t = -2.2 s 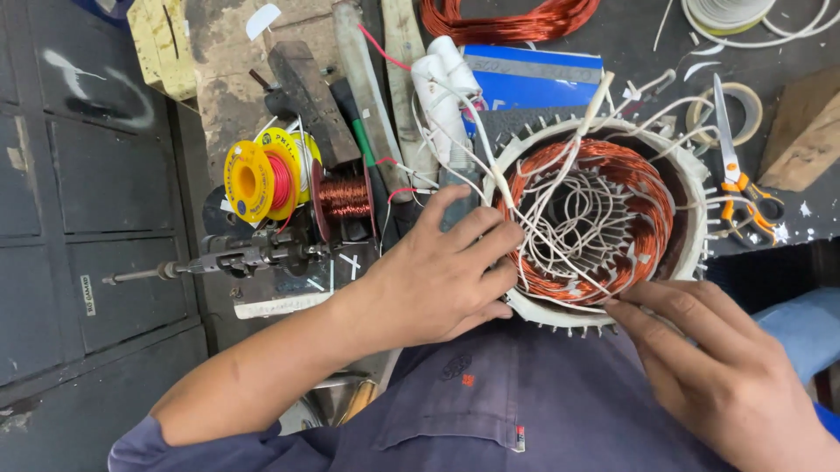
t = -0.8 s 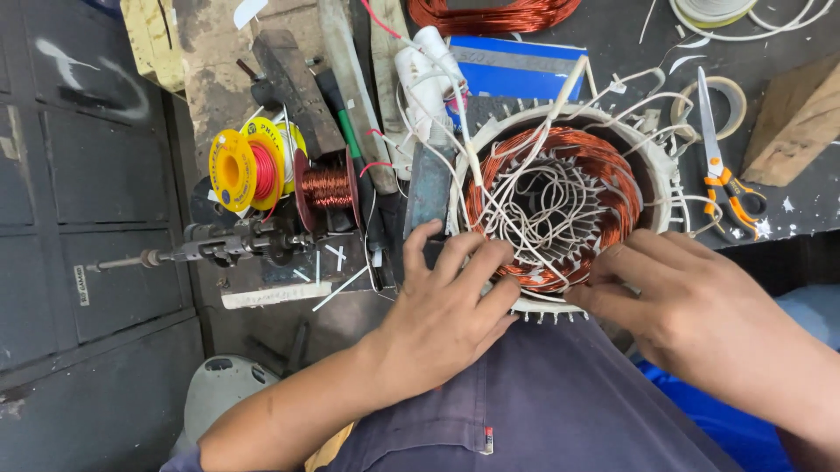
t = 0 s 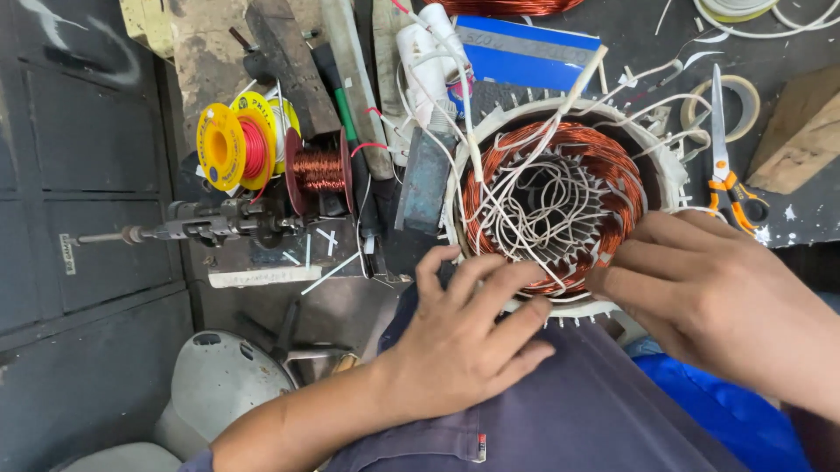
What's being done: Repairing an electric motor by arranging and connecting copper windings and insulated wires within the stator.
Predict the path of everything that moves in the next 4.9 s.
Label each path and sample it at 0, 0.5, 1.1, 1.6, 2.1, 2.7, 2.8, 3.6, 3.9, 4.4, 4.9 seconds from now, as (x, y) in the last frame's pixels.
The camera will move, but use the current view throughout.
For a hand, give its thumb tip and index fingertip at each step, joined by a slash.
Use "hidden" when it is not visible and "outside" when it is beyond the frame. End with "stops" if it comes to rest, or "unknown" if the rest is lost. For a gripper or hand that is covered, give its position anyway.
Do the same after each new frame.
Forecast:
motor stator with copper windings: (562, 207) (555, 204) (558, 202) (553, 192) (556, 195) stops
wooden stick tool: hidden hidden hidden hidden (722, 303) (583, 288) (607, 287) (586, 267) (705, 227) (631, 320) (689, 319)
left hand: (546, 337)/(531, 305) (519, 325)/(530, 301) (488, 302)/(519, 295) (500, 286)/(524, 293) (504, 287)/(528, 297) (510, 294)/(530, 293) (506, 291)/(528, 290) (504, 299)/(536, 292) (513, 294)/(529, 292) (506, 296)/(535, 294) (511, 309)/(513, 294)

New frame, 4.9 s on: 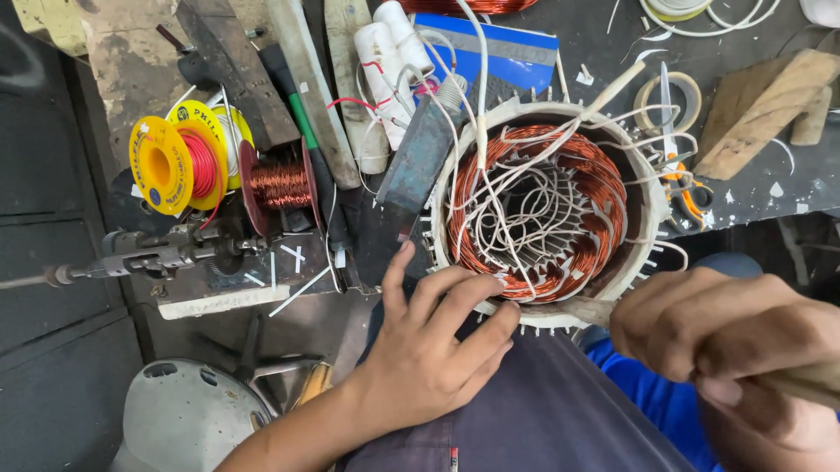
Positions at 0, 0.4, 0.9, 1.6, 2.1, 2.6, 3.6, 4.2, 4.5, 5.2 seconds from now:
motor stator with copper windings: (546, 214) (547, 215) (544, 214) (532, 216) (540, 224) (553, 239) stops
wooden stick tool: (709, 351) (707, 334) (718, 355) (708, 316) (709, 350) (666, 401) hidden hidden hidden hidden
white sleeved lead wire with red tip: (482, 108) (482, 108) (482, 108) (482, 108) (482, 108) (482, 108) (482, 108) (443, 275) (497, 303) (664, 398)
left hand: (505, 329)/(508, 315) (509, 344)/(494, 320) (557, 356)/(536, 318) (456, 319)/(428, 277) (475, 337)/(441, 299) (352, 269)/(353, 247) (388, 312)/(374, 286) (426, 279)/(429, 254) (414, 287)/(444, 278) (378, 319)/(371, 277)
right hand: (703, 389)/(706, 383) (762, 367)/(762, 357) (710, 386)/(745, 385) (798, 376)/(802, 391) (710, 380)/(669, 380) (654, 424)/(620, 420) unknown

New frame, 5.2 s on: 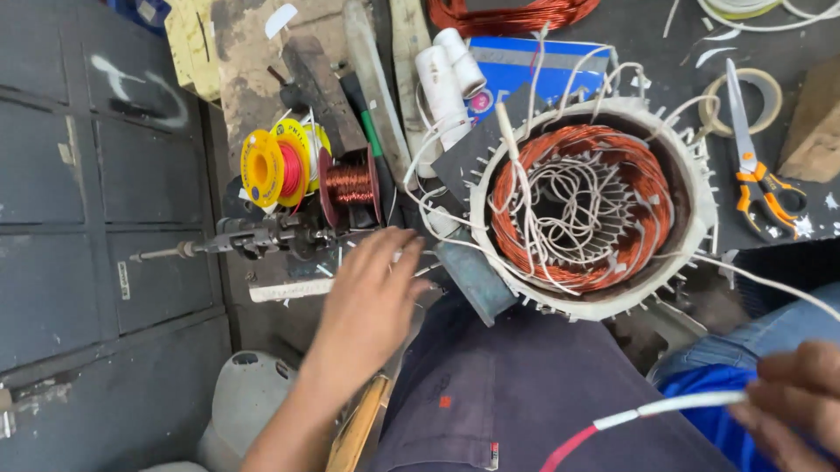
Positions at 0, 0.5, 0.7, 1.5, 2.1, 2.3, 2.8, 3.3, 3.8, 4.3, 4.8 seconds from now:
white sleeved lead wire with red tip: (735, 397) (736, 375) (733, 380) (675, 391) (681, 366) (672, 355) (648, 371) (623, 364) (604, 338) (596, 318) (642, 350)
left hand: (429, 282)/(425, 244) (445, 289)/(449, 270) (452, 293)/(473, 274) (504, 319)/(504, 288) (500, 302)/(506, 306) (498, 298)/(504, 292) (489, 275)/(491, 273) (495, 273)/(488, 271) (485, 270)/(479, 291) (487, 272)/(483, 279) (447, 300)/(444, 276)
right hand: (745, 423)/(741, 389) (698, 386)/(686, 364) (678, 369)/(682, 355) (623, 376)/(611, 358) (616, 360)/(611, 338) (605, 340)/(612, 329) (607, 360)/(585, 324) (577, 345)/(550, 319) (556, 329)/(549, 298) (543, 302)/(531, 277) (589, 363)/(574, 323)

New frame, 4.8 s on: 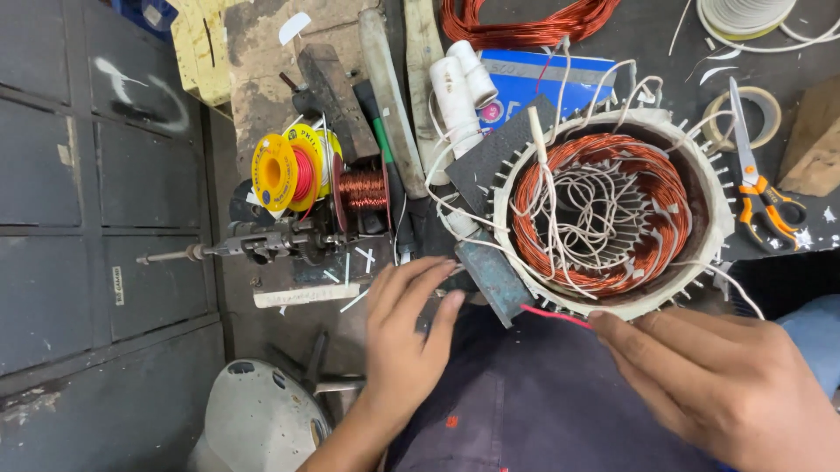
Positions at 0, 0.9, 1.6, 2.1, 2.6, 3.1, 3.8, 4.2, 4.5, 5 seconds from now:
white sleeved lead wire with red tip: (669, 344) (701, 349) (652, 319) (650, 323) (586, 308) (554, 288) (560, 289) (561, 290) (564, 295) (588, 294)
left hand: (468, 299)/(463, 275) (480, 300)/(467, 276) (508, 309)/(513, 286) (493, 284)/(494, 298) (462, 296)/(456, 309) (415, 312)/(410, 328) (412, 316)/(408, 295) (454, 301)/(462, 292) (514, 331)/(499, 292) (568, 299)/(575, 294)
right hand: (614, 358)/(599, 318) (642, 316)/(634, 320) (582, 304)/(581, 294) (609, 338)/(594, 301) (605, 330)/(592, 300) (595, 316)/(579, 295) (610, 314)/(590, 293) (616, 314)/(588, 295) (632, 313)/(591, 296) (671, 309)/(625, 301)

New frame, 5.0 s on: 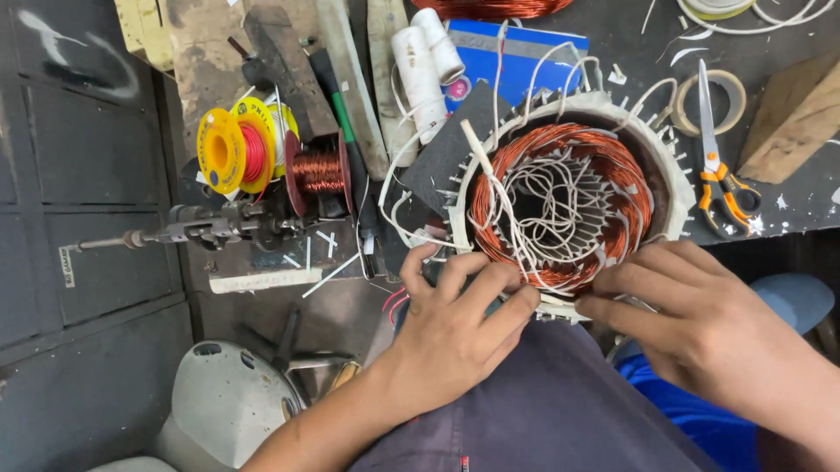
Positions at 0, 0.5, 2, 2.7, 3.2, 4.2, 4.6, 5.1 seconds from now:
motor stator with copper windings: (570, 210) (560, 208) (552, 193) stops
wooden stick tool: hidden hidden hidden hidden (686, 271) (675, 267) (626, 312) (691, 286)
left hand: (521, 301)/(527, 297) (492, 297)/(501, 294) (512, 291)/(520, 290) (496, 282)/(510, 280) (497, 285)/(506, 286) (495, 286)/(509, 284) (506, 291)/(517, 284) (523, 290)/(531, 291)
right hand: (622, 313)/(577, 304) (624, 299)/(592, 284) (795, 160)/(770, 159) (653, 157)/(656, 148) (729, 298)/(720, 309) (712, 294)/(700, 275) (593, 322)/(580, 314) (749, 327)/(728, 322)

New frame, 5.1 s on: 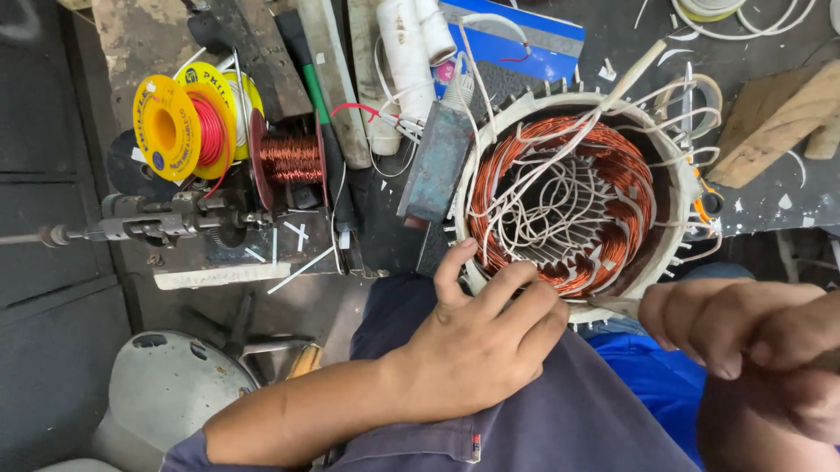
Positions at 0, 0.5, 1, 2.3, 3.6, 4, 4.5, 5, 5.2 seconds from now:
wooden stick tool: (735, 334) (766, 306) (743, 262) (758, 371) (691, 380) (744, 386) (748, 319) (752, 350) (725, 354)
left hand: (538, 316)/(546, 316) (543, 310)/(547, 311) (548, 305)/(550, 309) (542, 307)/(546, 310) (542, 312)/(548, 308) (544, 308)/(544, 316) (546, 303)/(548, 314) (534, 340)/(528, 323) (474, 327)/(452, 279)
right hand: (812, 393)/(767, 371) (821, 346)/(779, 329) (748, 289)/(722, 285) (811, 439)/(760, 417) (642, 388)/(629, 362) (766, 436)/(734, 412) (716, 344)/(705, 346) outside/(764, 383) (775, 396)/(690, 364)

